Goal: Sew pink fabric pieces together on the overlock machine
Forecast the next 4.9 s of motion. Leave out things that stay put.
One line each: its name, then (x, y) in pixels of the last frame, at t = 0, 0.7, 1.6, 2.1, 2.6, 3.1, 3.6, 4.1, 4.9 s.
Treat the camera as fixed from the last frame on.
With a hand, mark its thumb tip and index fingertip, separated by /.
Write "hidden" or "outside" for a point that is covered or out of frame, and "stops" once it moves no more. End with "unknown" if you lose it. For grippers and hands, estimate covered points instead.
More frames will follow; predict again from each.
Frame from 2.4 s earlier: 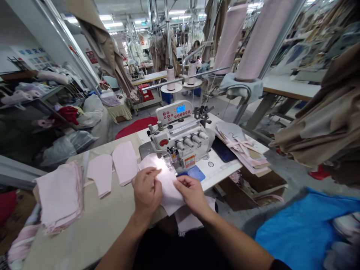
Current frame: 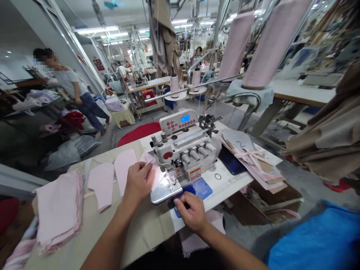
pink two-layer fabric piece: hidden (186, 220) (205, 234) (194, 241) (192, 246) stops
tapered pink fabric piece: (102, 183) (102, 183) (102, 183) (102, 183) (97, 184) (97, 237) (112, 242) (118, 239) (118, 220)
rounded pink fabric piece: (124, 167) (124, 167) (124, 167) (124, 167) (124, 167) (124, 167) (124, 167) (127, 170) (110, 253)
right hand: (177, 200)/(181, 209) (187, 194)/(182, 195) (218, 219)/(219, 217) (204, 231)/(202, 228) (175, 242)/(170, 239) (121, 219)/(117, 223) (130, 254)/(135, 248) (134, 252)/(140, 248) (130, 236)/(126, 231)

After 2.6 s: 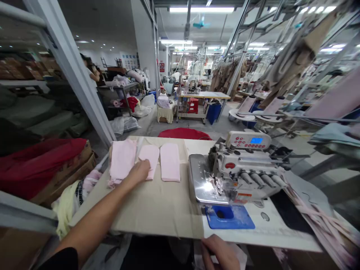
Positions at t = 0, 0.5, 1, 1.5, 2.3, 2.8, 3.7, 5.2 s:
tapered pink fabric piece: (150, 157) (152, 196) (152, 208) (160, 209) (163, 194) hidden hidden hidden
rounded pink fabric piece: (170, 162) (170, 162) (170, 162) (171, 159) (148, 215) (148, 207) (168, 210) (211, 203)
left hand: (149, 169)/(151, 169) (136, 185)/(141, 182) (117, 207)/(125, 206) (174, 175)/(174, 176) (129, 201)/(129, 200) (122, 202)/(127, 198) (181, 190)/(177, 185) (218, 197)/(221, 202)
right hand: (205, 247)/(203, 240) (167, 194)/(163, 195) (165, 227)/(169, 225) (170, 228)/(175, 228) (170, 213)/(166, 207) (174, 199)/(175, 196) (183, 217)/(182, 214) (217, 210)/(214, 209)

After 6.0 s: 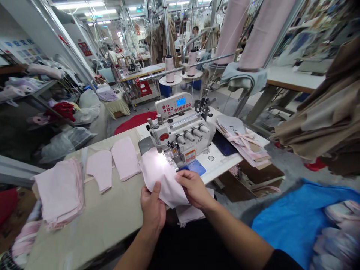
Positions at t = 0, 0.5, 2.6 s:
rounded pink fabric piece: (163, 177) (163, 179) (150, 154)
left hand: (158, 181)/(154, 179) (177, 192)/(171, 178) (152, 154)/(151, 150)

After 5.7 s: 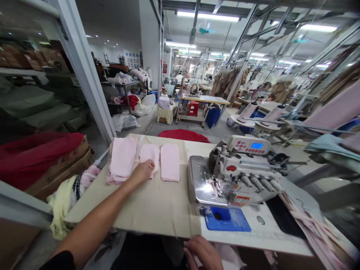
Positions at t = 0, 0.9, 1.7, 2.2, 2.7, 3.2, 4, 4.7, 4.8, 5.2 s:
tapered pink fabric piece: (150, 156) (148, 210) (159, 211) (161, 202) hidden hidden hidden hidden hidden hidden
rounded pink fabric piece: (170, 162) (170, 162) (172, 161) (141, 233) (146, 210) (140, 213) (199, 210) (214, 212) (214, 208) (213, 205)
left hand: (153, 171)/(155, 173) (121, 203)/(130, 201) (172, 166)/(173, 166) (127, 212)/(125, 214) (122, 202)/(127, 197) (168, 193)/(163, 189) (208, 185)/(208, 184) (217, 194)/(218, 195) (214, 192)/(217, 192) (215, 198)/(220, 205)

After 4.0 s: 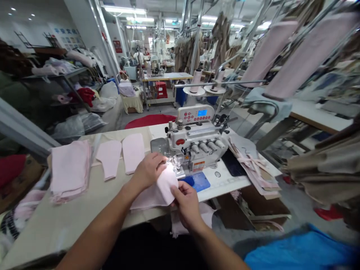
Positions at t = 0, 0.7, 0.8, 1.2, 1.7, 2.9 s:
rounded pink fabric piece: (159, 190) (175, 185) (175, 182) (174, 179) (172, 177) (170, 170)
left hand: (164, 164)/(165, 163) (172, 170)/(174, 169) (170, 168)/(173, 167) (172, 173)/(178, 177) (168, 177)/(168, 171) (198, 228)/(194, 223)
right hand: (171, 186)/(172, 191) (164, 192)/(165, 187) (164, 189)/(164, 189) (172, 185)/(171, 186) (182, 181)/(180, 184) (184, 181)/(183, 183)

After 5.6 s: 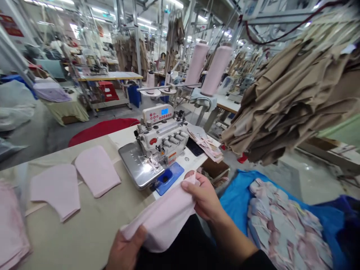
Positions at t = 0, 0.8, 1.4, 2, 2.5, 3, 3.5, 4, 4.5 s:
rounded pink fabric piece: (163, 216) (166, 201) (181, 180) (179, 209) (189, 214) (183, 209) (178, 213) (174, 211) (176, 208)
left hand: (145, 225)/(147, 215) (126, 206)/(129, 202) (135, 203)/(141, 195) (131, 226)/(128, 223) (171, 217)/(171, 223) (167, 220)/(166, 212) (170, 232)/(167, 212) (87, 207)/(92, 207) (60, 204)/(65, 203)
right hand: (183, 183)/(187, 183) (198, 174)/(200, 177) (209, 164)/(212, 161) (214, 187)/(217, 184) (201, 191)/(202, 193) (193, 190)/(194, 194) (177, 215)/(175, 199) (175, 219)/(171, 202) (151, 236)/(141, 239)

